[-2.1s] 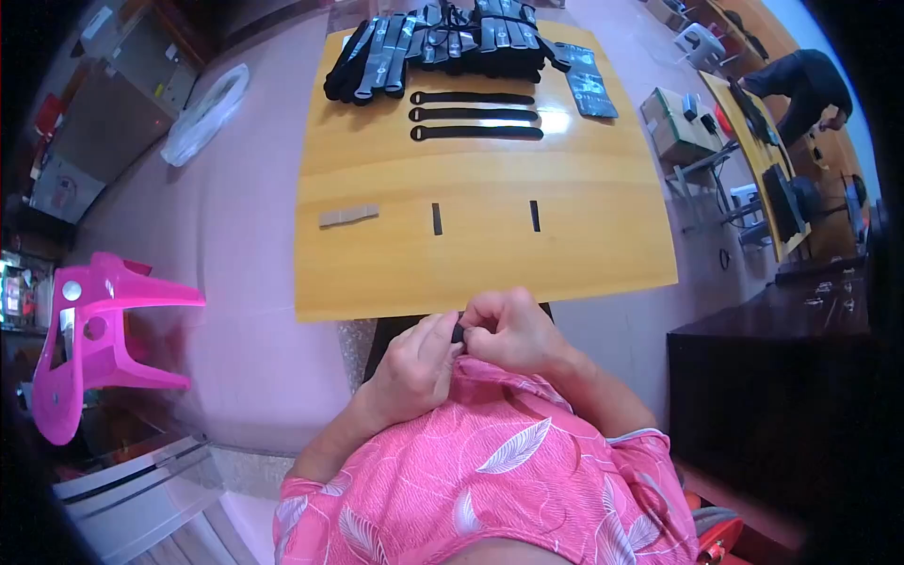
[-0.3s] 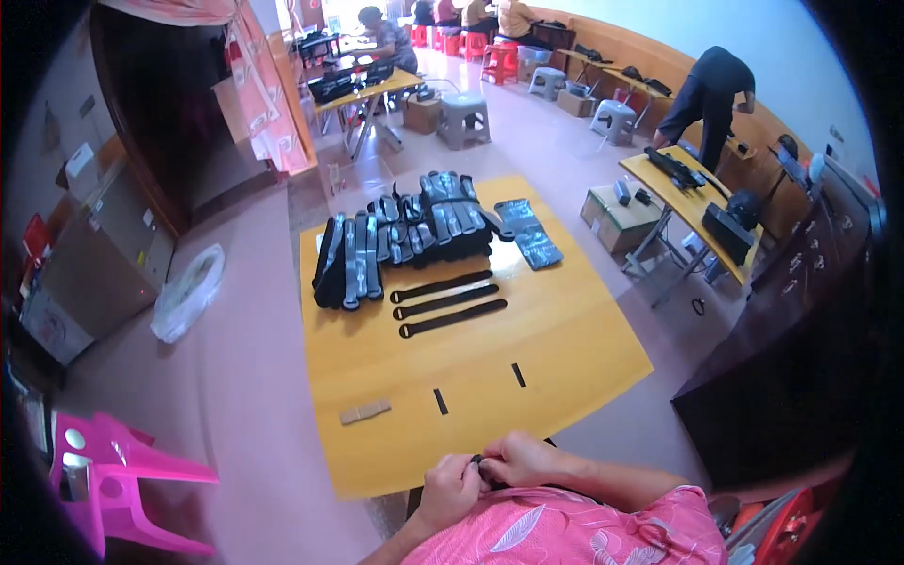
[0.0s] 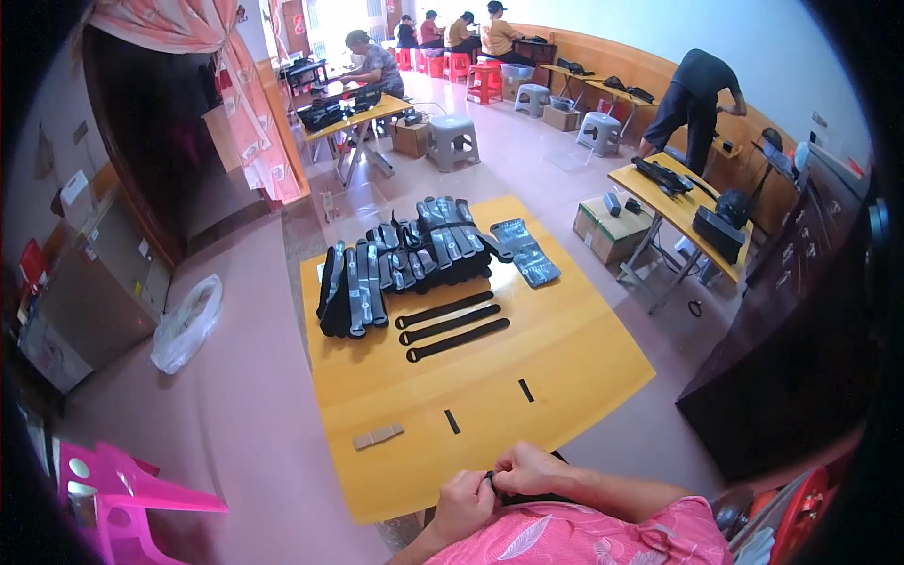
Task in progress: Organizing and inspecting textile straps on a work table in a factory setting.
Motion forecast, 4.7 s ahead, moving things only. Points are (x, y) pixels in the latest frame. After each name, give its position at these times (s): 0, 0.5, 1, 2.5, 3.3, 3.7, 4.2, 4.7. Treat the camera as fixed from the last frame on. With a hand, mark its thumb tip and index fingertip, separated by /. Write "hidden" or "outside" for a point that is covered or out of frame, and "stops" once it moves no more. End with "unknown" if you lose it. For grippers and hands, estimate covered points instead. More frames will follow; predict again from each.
black strap with white logo: (490, 479) (481, 482) hidden (518, 523) (507, 523) outside (481, 498) (490, 460)
black hook-and-loop strap: hidden hidden hidden hidden hidden hidden (508, 464) (663, 273)
left hand: (488, 483)/(489, 478) (484, 491)/(482, 486) (513, 513)/(516, 502) (513, 527)/(510, 517) (497, 529)/(505, 529) outside (465, 524)/(482, 516) (435, 491)/(446, 500)
right hand: (498, 482)/(500, 483) (489, 488)/(493, 487) (514, 508)/(516, 502) (533, 518)/(537, 516) (525, 521)/(530, 519) outside/(512, 559) (527, 443)/(535, 447) (718, 242)/(710, 242)

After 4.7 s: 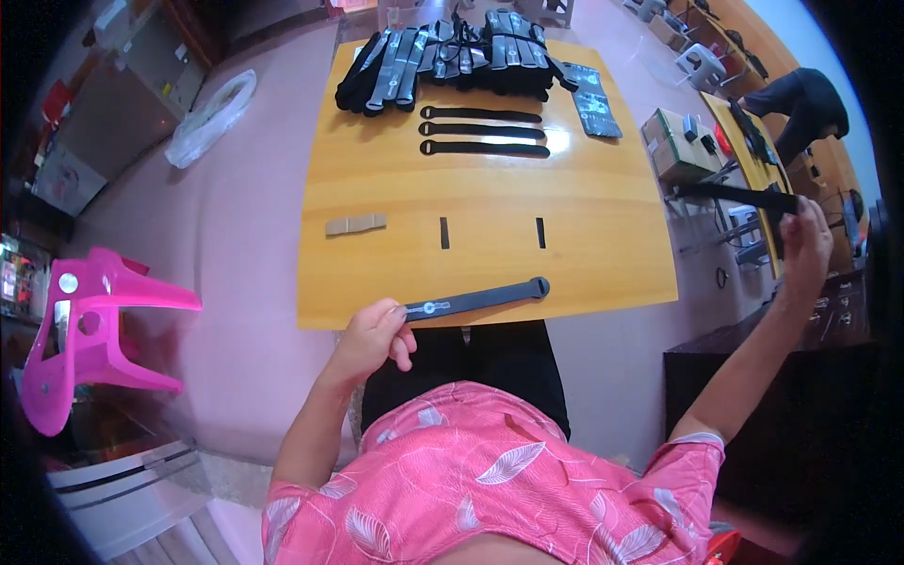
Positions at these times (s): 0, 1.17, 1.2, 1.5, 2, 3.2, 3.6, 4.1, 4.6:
black strap with white logo: (473, 299) hidden hidden hidden (441, 270) stops
black hook-and-loop strap: (737, 195) (445, 239) (444, 239) (446, 246) (476, 259) (513, 261) (516, 257) (511, 253) (506, 253)
left hand: (397, 312)/(405, 328) (427, 290)/(432, 274) (426, 293)/(432, 276) (430, 309)/(433, 287) (434, 315)/(437, 297) (448, 307)/(454, 297) (447, 307)/(454, 299) (444, 303)/(453, 288) (454, 305)/(461, 290)
right hand: (804, 206)/(795, 201) (453, 290)/(446, 279) (452, 292)/(446, 281) (452, 308)/(446, 295) (452, 312)/(450, 308) (470, 316)/(470, 307) (474, 314)/(470, 305) (467, 304)/(472, 298) (469, 308)/(479, 302)

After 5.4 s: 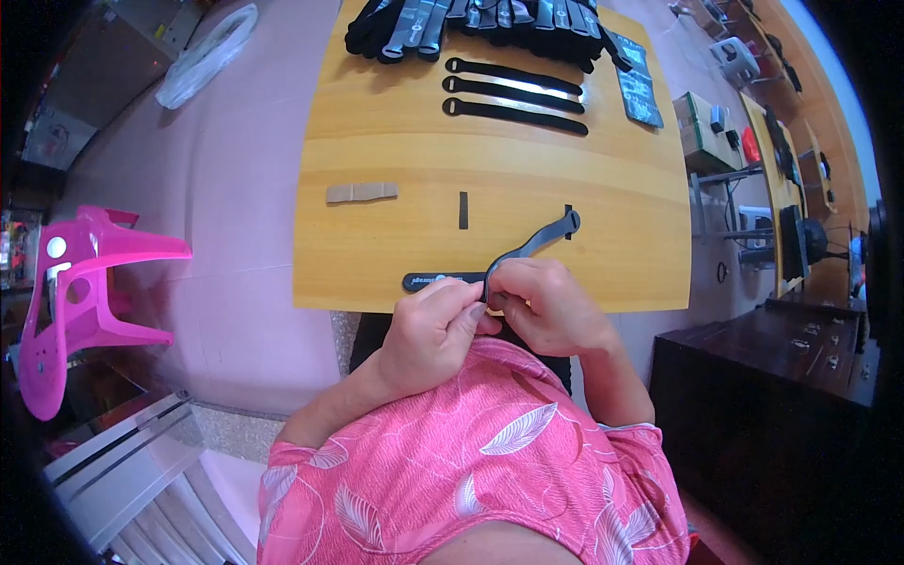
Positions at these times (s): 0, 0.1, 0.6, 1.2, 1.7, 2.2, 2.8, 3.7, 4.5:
black hook-and-loop strap: (525, 250) (525, 250) (528, 251) (525, 239) (529, 236) (522, 237) (530, 230) (550, 223) (673, 219)
left hand: (479, 310)/(483, 292) (479, 309)/(484, 294) (476, 313)/(484, 298) (474, 306)/(485, 294) (475, 309)/(481, 305) (471, 283)/(483, 286) (500, 306)/(505, 294) (534, 310)/(522, 301) (539, 245)/(538, 267)
right hand: (500, 307)/(499, 300) (501, 311)/(499, 303) (494, 317)/(500, 308) (497, 303)/(497, 303) (499, 306)/(499, 304) (499, 295)/(496, 298) (512, 300)/(515, 301) (552, 307)/(552, 308) (706, 225)/(716, 234)

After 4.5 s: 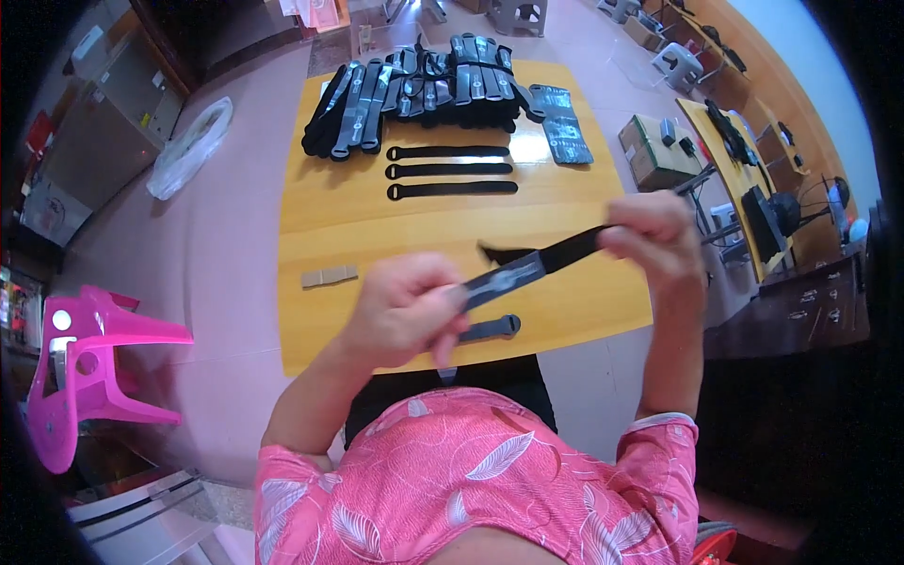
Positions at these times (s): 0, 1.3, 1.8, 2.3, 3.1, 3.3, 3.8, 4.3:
black strap with white logo: (483, 331) (483, 331) (483, 331) (483, 331) (483, 331) (439, 335) (415, 347) (417, 355)
black hook-and-loop strap: (572, 249) (468, 220) (475, 223) (473, 223) stops
black hook-and-loop strap: (497, 280) (226, 241) (311, 231) (298, 232) (303, 211) stops
left hand: (451, 295)/(455, 312) (202, 282)/(206, 279) (272, 284)/(275, 289) (257, 278)/(257, 274) (368, 341)/(357, 322) (390, 360)/(384, 338) (398, 343)/(373, 313) (411, 355)/(405, 345)
right hand: (609, 244)/(626, 249) (519, 213)/(538, 219) (528, 213)/(544, 205) (535, 215)/(541, 208) (516, 312)/(511, 292) (501, 335)/(493, 317) (463, 392)/(470, 380) (443, 377)/(437, 361)

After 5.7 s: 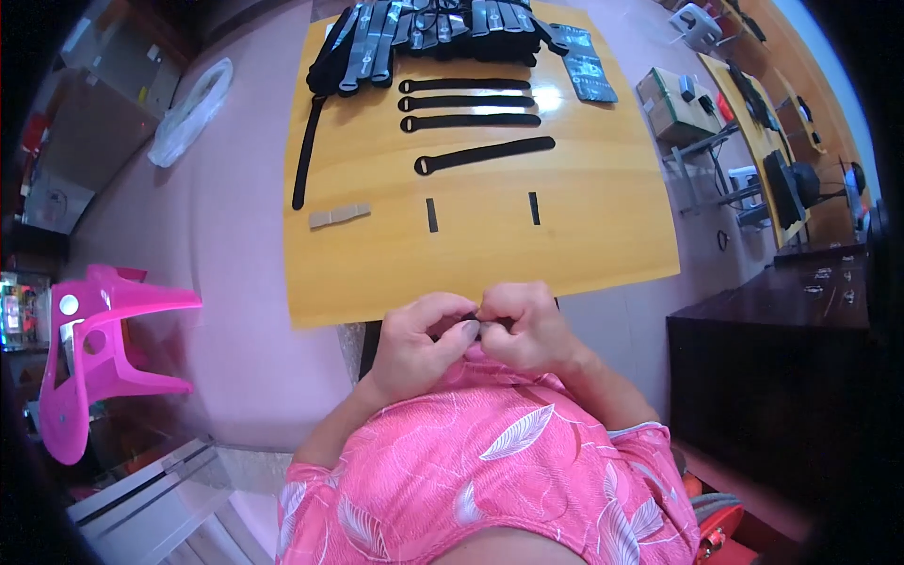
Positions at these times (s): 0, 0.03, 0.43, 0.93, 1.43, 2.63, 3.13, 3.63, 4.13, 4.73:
black strap with white logo: (473, 322) (472, 326) (473, 329) (501, 332) hidden (445, 323) (486, 330) (494, 325) (509, 306) (484, 312)
black hook-and-loop strap: hidden hidden hidden hidden hidden (552, 297) (511, 346) (481, 352) (630, 265) (687, 86)
left hand: (469, 327)/(468, 310) (466, 329)/(467, 313) (463, 335)/(475, 319) (499, 339)/(508, 330) (503, 331)/(505, 326) (427, 306)/(437, 330) (478, 327)/(472, 356) (483, 317)/(483, 332) (446, 319)/(451, 338) (418, 300)/(423, 317)
right hand: (491, 326)/(490, 329) (487, 328)/(486, 330) (486, 333)/(486, 333) (508, 345)/(514, 325) (516, 340)/(518, 328) (585, 253)/(577, 254) (519, 326)/(514, 329) (497, 345)/(508, 327) (682, 252)/(681, 261) (725, 135)/(717, 131)

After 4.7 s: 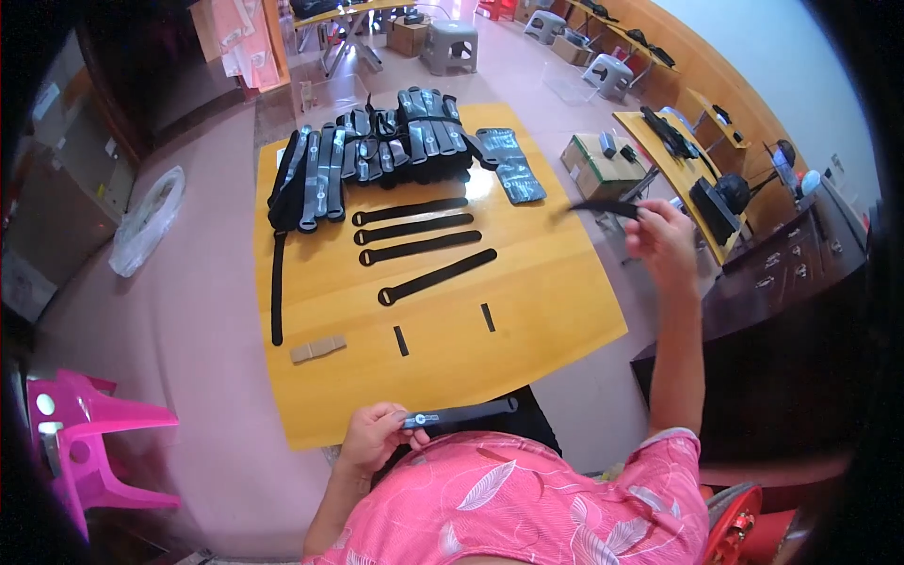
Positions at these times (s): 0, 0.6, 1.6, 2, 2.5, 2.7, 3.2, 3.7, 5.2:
black strap with white logo: (460, 414) (459, 414) (463, 414) (460, 417) (459, 416) (461, 411) (410, 434) (420, 429) (450, 427)
black hook-and-loop strap: (605, 208) (533, 263) (520, 218) (528, 204) (528, 204) (517, 190) (517, 226) stops
shiny dark flat packet: (510, 165) (510, 165) (510, 165) (506, 150) (501, 138) stops
left hand: (403, 416)/(410, 430) (399, 420)/(406, 432) (400, 422)/(408, 433) (393, 423)/(404, 431) (388, 420)/(401, 426) (391, 418)/(402, 421) (394, 439)/(402, 437) (412, 433)/(418, 412) (448, 436)/(444, 412)
right hand: (645, 212)/(637, 210) (576, 282)/(574, 287) (533, 254)/(541, 258) (507, 188)/(511, 170) (510, 218)/(508, 208) (509, 227)/(509, 215) (435, 445)/(416, 430) (443, 430)/(428, 412) (459, 423)/(456, 424)

